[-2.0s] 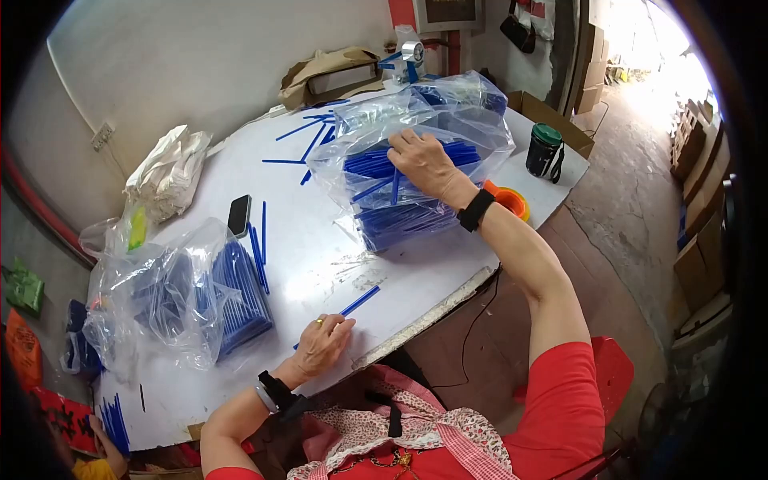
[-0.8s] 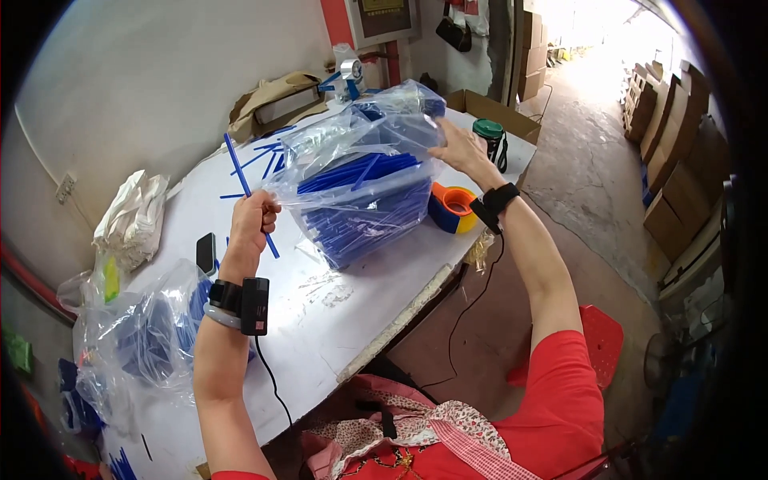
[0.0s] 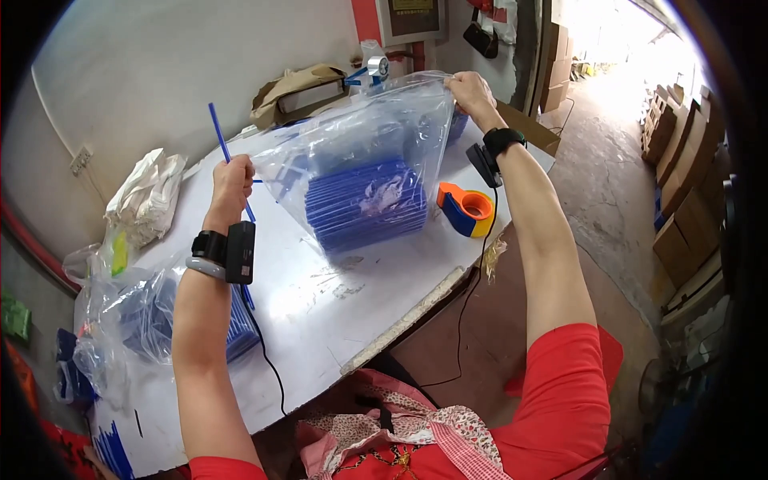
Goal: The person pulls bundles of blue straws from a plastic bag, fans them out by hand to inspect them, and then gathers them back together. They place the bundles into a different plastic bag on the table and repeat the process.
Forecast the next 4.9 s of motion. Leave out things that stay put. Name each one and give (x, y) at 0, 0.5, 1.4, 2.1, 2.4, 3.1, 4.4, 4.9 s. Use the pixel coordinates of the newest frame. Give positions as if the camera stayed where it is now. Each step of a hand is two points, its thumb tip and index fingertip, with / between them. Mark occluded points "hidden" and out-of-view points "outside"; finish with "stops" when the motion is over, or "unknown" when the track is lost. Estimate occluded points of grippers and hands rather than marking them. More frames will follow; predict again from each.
clear plastic bag of blue straws: (360, 178) (378, 181) stops
clear plastic bag of blue straws: (186, 318) (186, 318) (197, 320) (199, 304) (196, 313) (194, 328) stops
single blue straw: (232, 164) (184, 163) hidden hidden hidden hidden hidden hidden
left hand: (249, 163)/(252, 163) (189, 171)/(191, 170) (184, 361)/(184, 366) (233, 303)/(207, 294) (198, 313)/(195, 316) (340, 425)/(334, 406) (332, 437)/(331, 425) (318, 445)/(322, 428)
right hand: (446, 81)/(450, 90) (424, 108)/(411, 84) (211, 357)/(210, 355) (235, 389)/(232, 385) (243, 375)/(237, 373) (328, 414)/(319, 397) (348, 410)/(338, 404) (359, 403)/(343, 399)

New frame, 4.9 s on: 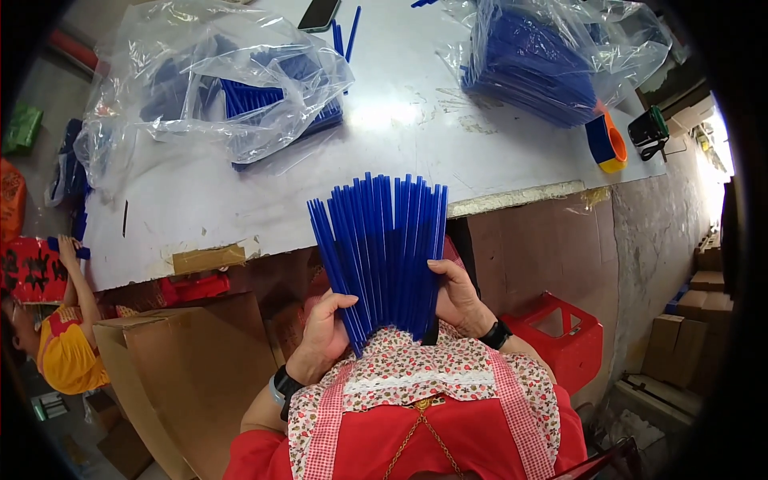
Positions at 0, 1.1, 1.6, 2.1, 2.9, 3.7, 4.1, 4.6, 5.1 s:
left hand: (351, 299)/(361, 276) (348, 284)/(362, 272) (353, 285)/(362, 270) (343, 284)/(362, 274) (374, 285)/(378, 270) (381, 294)/(379, 272) (357, 302)/(362, 281) (339, 305)/(353, 282) (398, 302)/(405, 286)

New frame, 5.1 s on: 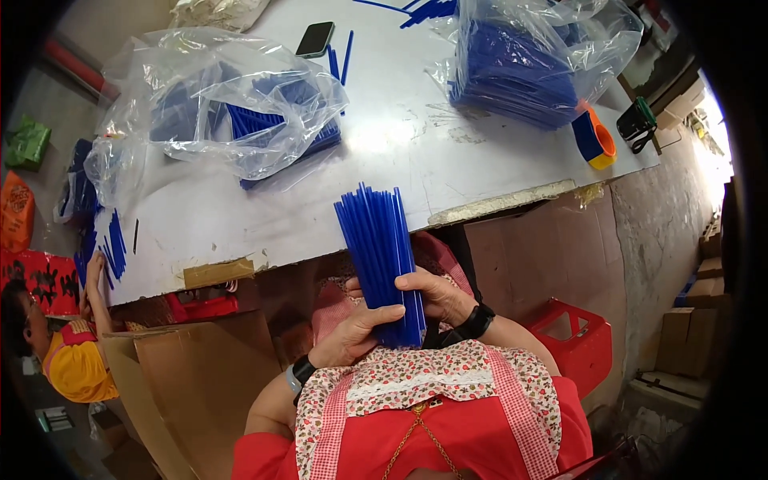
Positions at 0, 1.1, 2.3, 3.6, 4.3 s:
left hand: (400, 306)/(406, 292) (361, 306)/(367, 289) (391, 308)/(399, 293) (349, 306)/(360, 292) (361, 307)/(369, 290)
right hand: (390, 283)/(367, 270) (414, 259)/(391, 254) (396, 275)/(369, 263) (408, 259)/(387, 255) (398, 269)/(385, 259)

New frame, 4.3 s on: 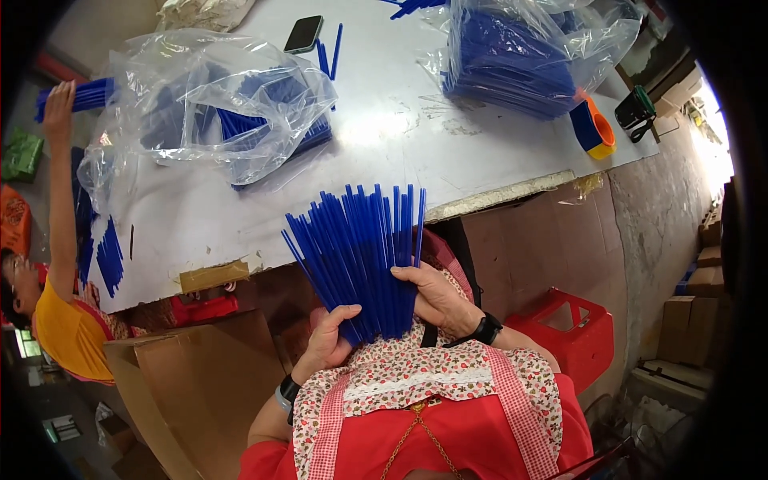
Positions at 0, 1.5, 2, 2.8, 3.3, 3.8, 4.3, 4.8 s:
bundle of blue straws: (365, 264) (360, 263) (351, 269) (376, 266) (372, 266) (369, 258) (372, 279) (398, 260)
small bunch of blue straws: hidden (395, 230) (364, 70) (337, 78) stops
left hand: (358, 307)/(365, 290) (389, 309)/(393, 286) (380, 315)/(382, 301) (376, 317)/(379, 296) (362, 317)/(363, 297) (398, 307)/(394, 281) (367, 335)/(386, 314) (349, 265)/(380, 284)
right hand: (394, 268)/(380, 257) (381, 277)/(386, 263) (347, 82)/(353, 82) (408, 269)/(391, 260) (412, 260)/(390, 258) (391, 264)/(382, 237) (400, 291)/(382, 248) (391, 282)/(373, 266)

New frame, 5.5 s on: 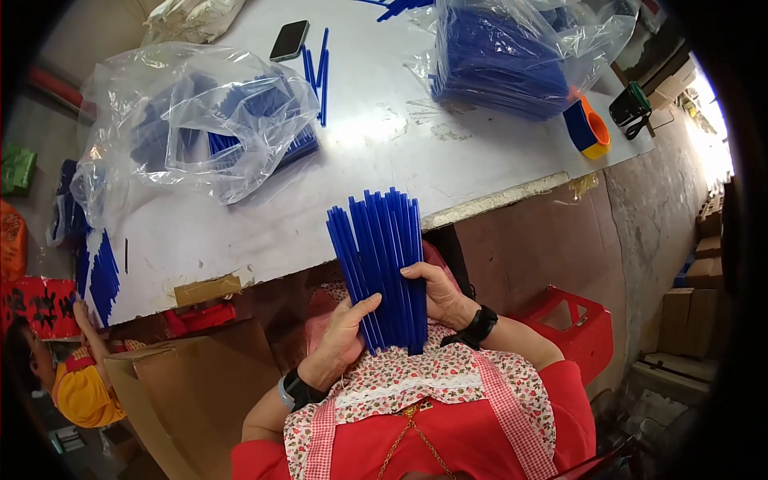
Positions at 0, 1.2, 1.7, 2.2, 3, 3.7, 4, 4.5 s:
clear plastic bag of blue straws: (514, 58) (514, 58) (514, 58) (514, 58) (514, 58) (514, 58) (514, 58) (491, 45)
bundle of blue straws: (383, 271) (374, 272) (370, 271) (366, 274) (359, 273) (426, 167) outside outside
left hand: (378, 296)/(382, 283) (353, 316)/(361, 294) (389, 306)/(382, 279) (361, 313)/(362, 291) (355, 310)/(358, 292) (438, 244)/(453, 206) (481, 23)/outside (451, 7)/outside
right hand: (402, 271)/(376, 262) (413, 270)/(390, 260) (382, 276)/(370, 264) (399, 271)/(382, 267) (390, 269)/(371, 269) (419, 230)/(410, 165) (505, 8)/outside (497, 10)/outside

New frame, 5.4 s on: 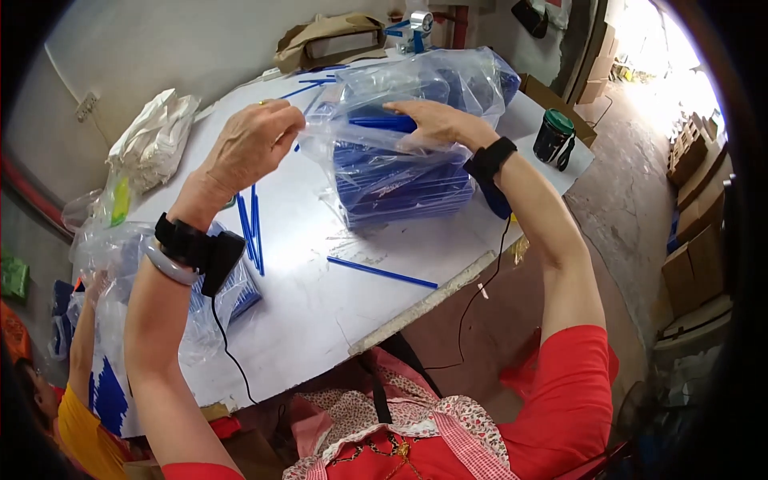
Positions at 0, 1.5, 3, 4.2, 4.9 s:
clear plastic bag of blue straws: (202, 294) (189, 294) (202, 288) (198, 278) (175, 310)
left hand: (291, 137)/(292, 131) (141, 249)/(146, 259) (176, 334)/(186, 319) (197, 277)/(169, 270) (103, 305)/(96, 285)
right hand: (401, 137)/(387, 109) (451, 221)/(431, 197) (401, 339)/(390, 329) (395, 362)/(387, 350) (388, 392)/(375, 374)

